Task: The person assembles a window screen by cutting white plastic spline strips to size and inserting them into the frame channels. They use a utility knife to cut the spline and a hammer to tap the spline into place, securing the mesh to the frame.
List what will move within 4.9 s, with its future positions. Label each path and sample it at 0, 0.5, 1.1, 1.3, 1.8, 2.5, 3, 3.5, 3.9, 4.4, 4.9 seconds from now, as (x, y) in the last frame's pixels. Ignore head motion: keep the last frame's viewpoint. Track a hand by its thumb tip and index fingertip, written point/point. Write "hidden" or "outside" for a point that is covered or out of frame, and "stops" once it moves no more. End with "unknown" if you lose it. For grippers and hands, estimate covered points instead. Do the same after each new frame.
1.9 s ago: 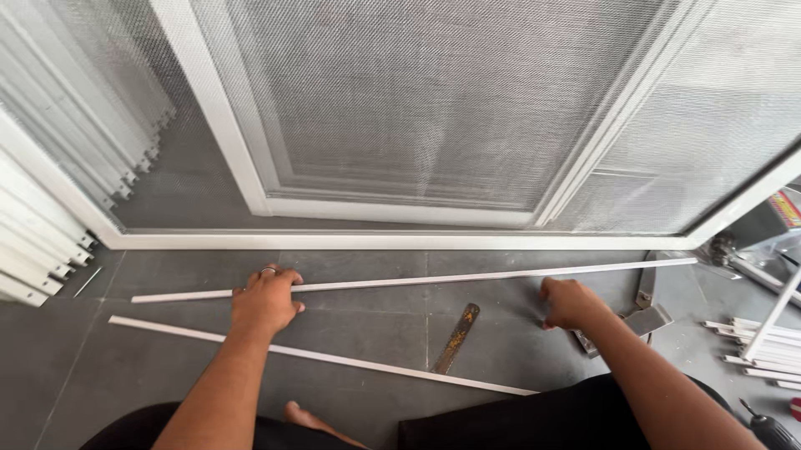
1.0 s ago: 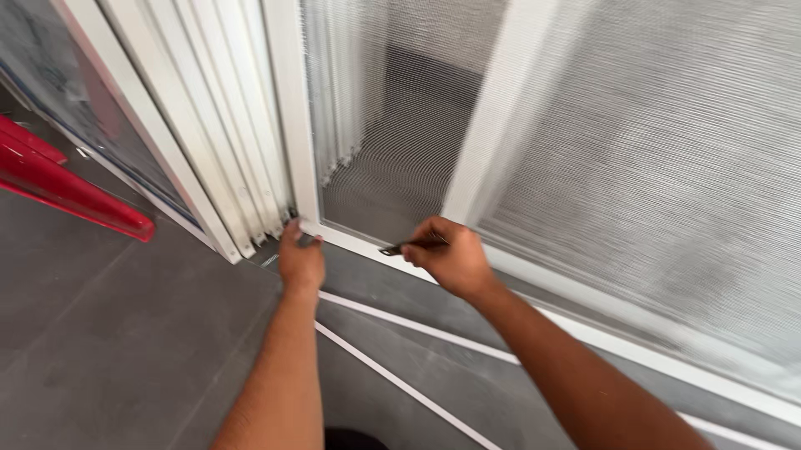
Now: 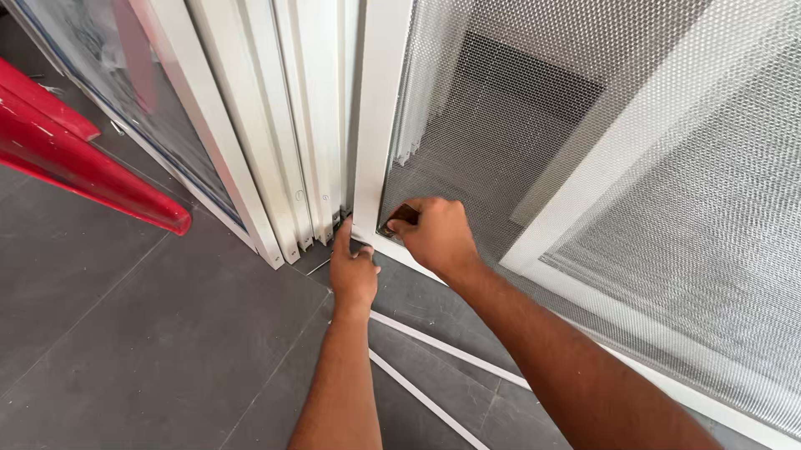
rusty flat metal blade: (400, 220) (406, 212) (400, 218) (394, 221) (628, 370) outside outside outside outside outside outside
left hand: (367, 249)/(353, 219) (368, 252)/(351, 219) (372, 257)/(351, 221) (371, 257)/(351, 222) (401, 269)/(368, 254) outside outside outside outside outside outside
right hand: (393, 222)/(396, 216) (397, 218)/(407, 215) (390, 223)/(400, 226) (390, 226)/(399, 225) (638, 374)/(644, 358) outside outside outside outside outside outside

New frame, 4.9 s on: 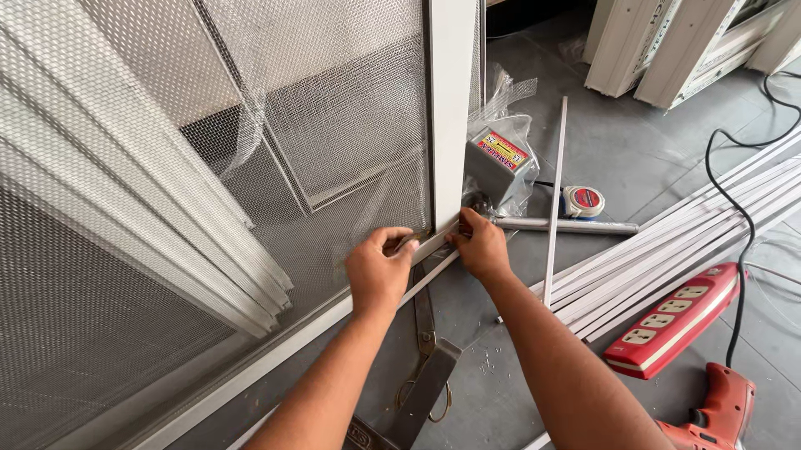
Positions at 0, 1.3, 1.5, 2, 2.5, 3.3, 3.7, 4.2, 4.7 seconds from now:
rusty flat metal blade: (403, 244) (448, 226) (423, 221) (451, 216) (378, 286) (386, 294) stops
left hand: (414, 239)/(409, 231) (440, 227)/(435, 227) (431, 227)/(425, 233) (438, 226)/(434, 230) (391, 287)/(391, 278) (387, 295)/(392, 292) (383, 295)/(389, 292) (384, 299)/(386, 294) (385, 299)/(383, 288)
right hand: (448, 237)/(456, 215) (450, 238)/(456, 214) (453, 240)/(460, 214) (451, 238)/(455, 218) (436, 255)/(439, 237) (420, 277)/(424, 271) (424, 292)/(428, 287) (428, 269)/(426, 274) (416, 273)/(413, 278)

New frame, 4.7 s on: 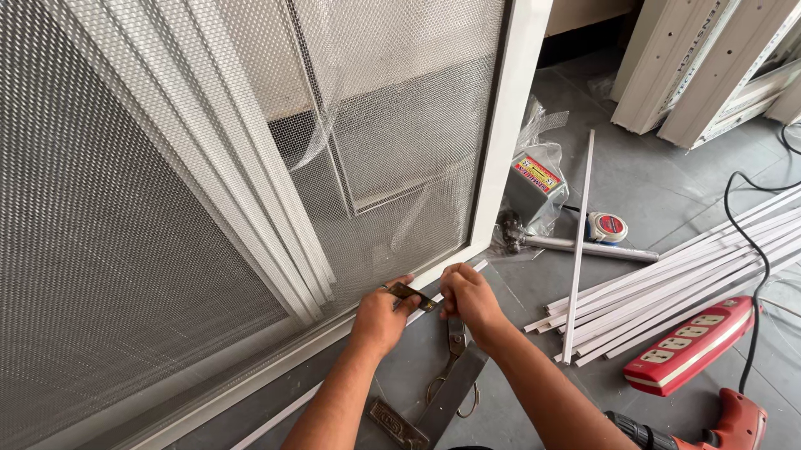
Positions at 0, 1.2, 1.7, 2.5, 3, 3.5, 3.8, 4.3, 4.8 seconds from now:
long white plastic spline strip: (278, 416) (265, 424) (257, 426) outside (184, 413) (120, 408) (98, 421) (154, 410) (213, 380)
rusty flat metal blade: (412, 296) (405, 287) (398, 298) outside stops
left hand: (417, 299)/(413, 289) (415, 290)/(409, 276) (408, 297)/(403, 282) outside outside outside outside outside outside
right hand: (447, 276)/(444, 281) (425, 278)/(438, 294) (446, 292)/(453, 304) (326, 388)/(317, 360) (289, 349)/(283, 337) (269, 329)/(271, 308) (253, 333)/(256, 312) (266, 356)/(261, 339) (395, 274)/(395, 280)

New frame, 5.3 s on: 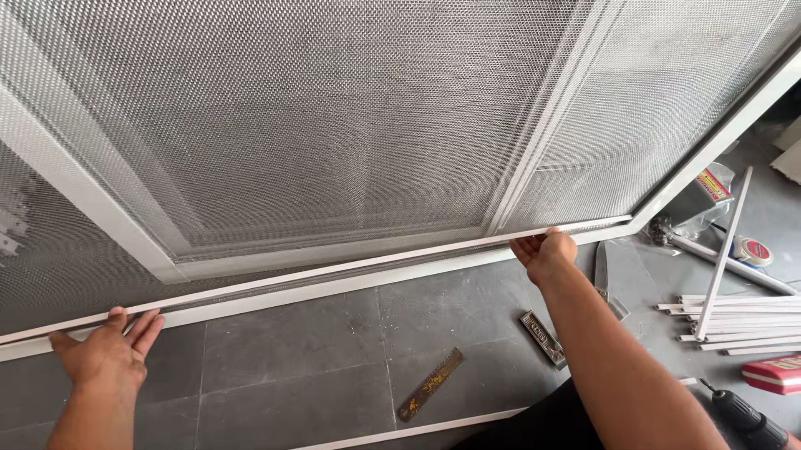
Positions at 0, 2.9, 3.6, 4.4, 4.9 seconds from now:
long white plastic spline strip: (369, 262) (386, 273) (371, 274) stops
ball-peen hammer with metal handle: (716, 259) (684, 250) (274, 365) outside outside
left hand: (111, 319)/(52, 336) (158, 349)/(95, 316) (128, 358)/(97, 325) (146, 356)/(94, 319) (117, 357)/(64, 323)
right hand: (555, 230)/(533, 230) (656, 270)/(647, 246) (299, 377)/(308, 356) (10, 349)/outside (38, 333)/outside

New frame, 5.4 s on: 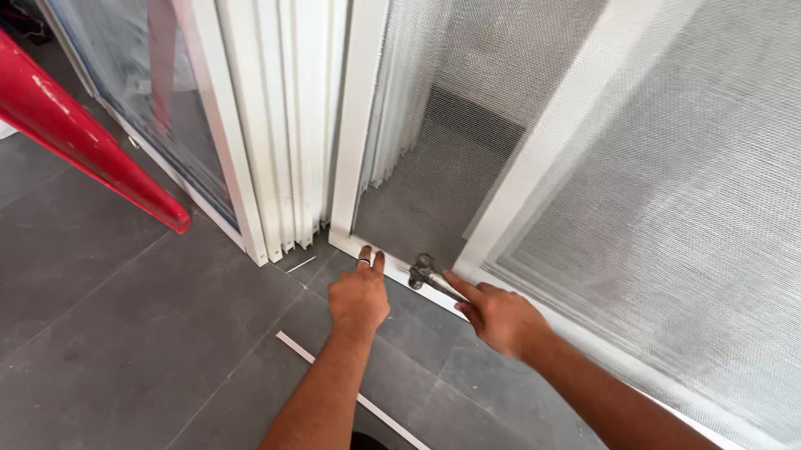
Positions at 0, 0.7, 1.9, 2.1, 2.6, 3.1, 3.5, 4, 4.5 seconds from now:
ball-peen hammer with metal handle: (448, 290) (514, 304) (770, 431) outside outside outside outside outside outside
left hand: (371, 296)/(374, 254) (394, 306)/(395, 267) (525, 382)/(533, 345) (536, 382)/(543, 348) outside/(662, 416) outside outside outside outside
right hand: (458, 307)/(448, 269) (494, 320)/(484, 282) (667, 426)/(659, 376) (693, 446)/(681, 395) outside outside outside outside outside

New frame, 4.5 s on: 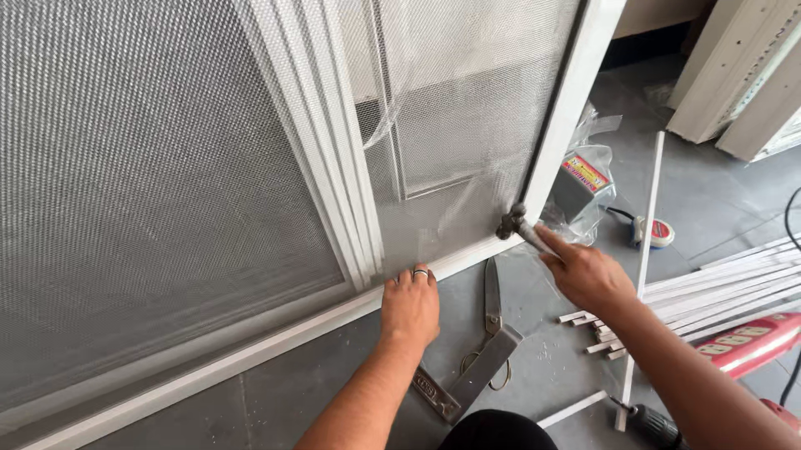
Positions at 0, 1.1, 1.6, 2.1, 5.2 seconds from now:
ball-peen hammer with metal handle: (538, 243) (585, 294) outside stops
white-framed mesh window screen: (206, 138) (206, 138) (206, 138) (257, 165) (264, 178)
left hand: (424, 312)/(424, 273) (296, 371)/(291, 331) (38, 383)/(28, 368) unknown
right hand: (542, 257)/(536, 227) (567, 290)/(570, 279) (258, 280)/(262, 273) unknown

